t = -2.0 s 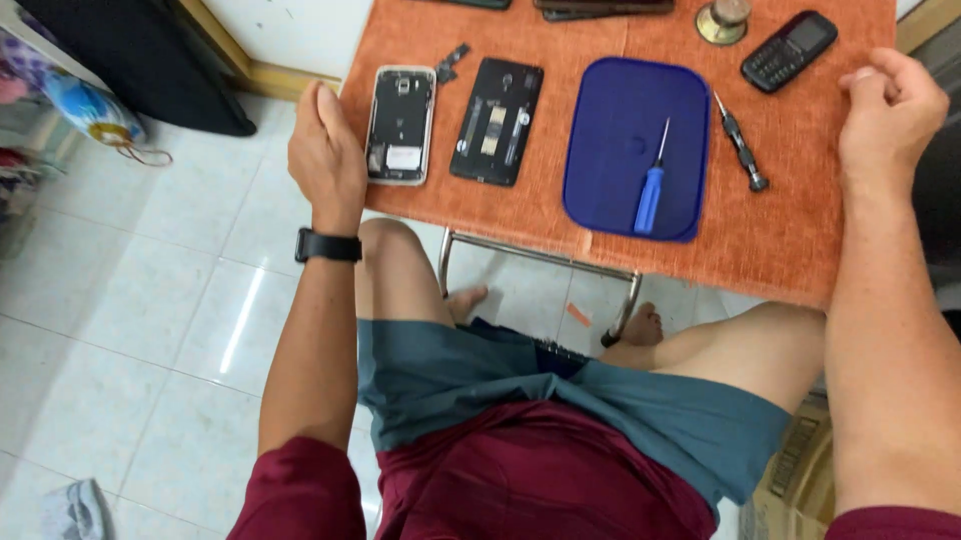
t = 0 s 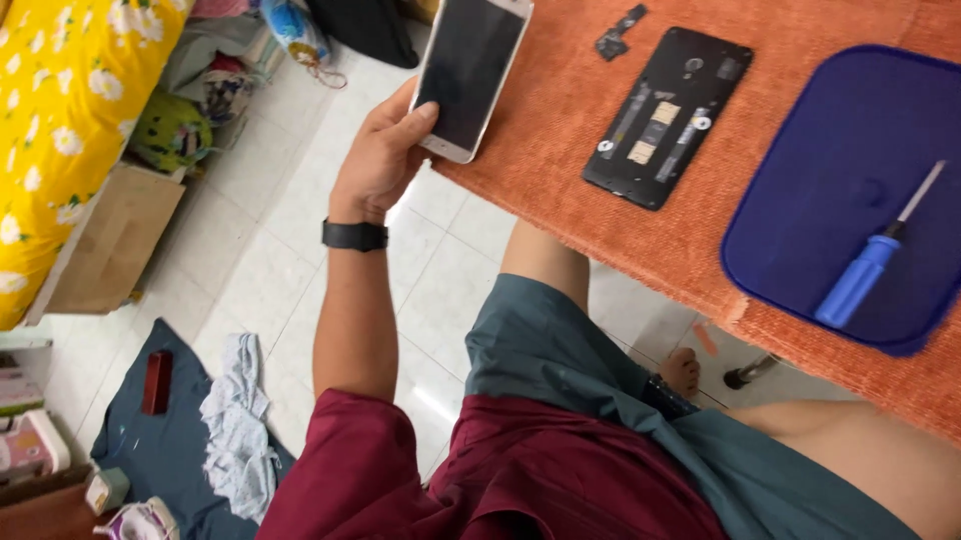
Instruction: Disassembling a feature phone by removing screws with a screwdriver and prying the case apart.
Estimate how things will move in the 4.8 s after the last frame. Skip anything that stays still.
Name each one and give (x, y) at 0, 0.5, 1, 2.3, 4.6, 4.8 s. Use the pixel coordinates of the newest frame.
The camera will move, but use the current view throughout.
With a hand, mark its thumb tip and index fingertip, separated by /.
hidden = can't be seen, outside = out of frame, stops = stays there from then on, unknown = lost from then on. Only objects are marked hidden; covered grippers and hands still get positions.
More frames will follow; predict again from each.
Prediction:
white smartphone with back cover removed: (470, 69) (470, 67) (539, 105) hidden (539, 120) (539, 120)
left hand: (435, 106)/(455, 70) (437, 114)/(451, 83) (539, 165)/(532, 114) outside outside outside

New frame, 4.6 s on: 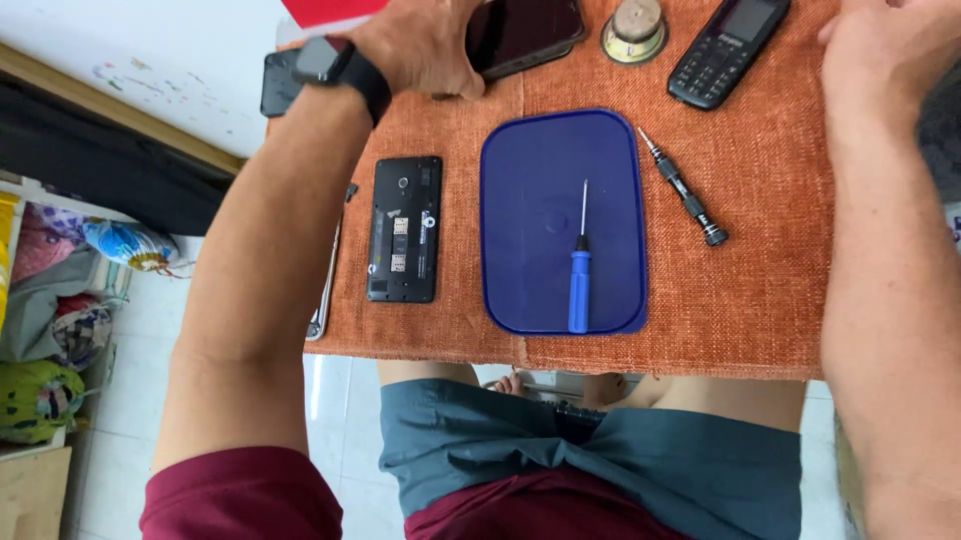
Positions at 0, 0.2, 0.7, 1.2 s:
dark smartphone with glossy screen: (520, 27) (508, 13) (475, 14) (494, 49)
black smartphone with exposed white-labelled battery: (530, 63) (530, 63) (658, 39) (637, 56)
left hand: (459, 87)/(474, 21) (493, 70)/outside (506, 51)/(475, 8) (489, 100)/(457, 55)

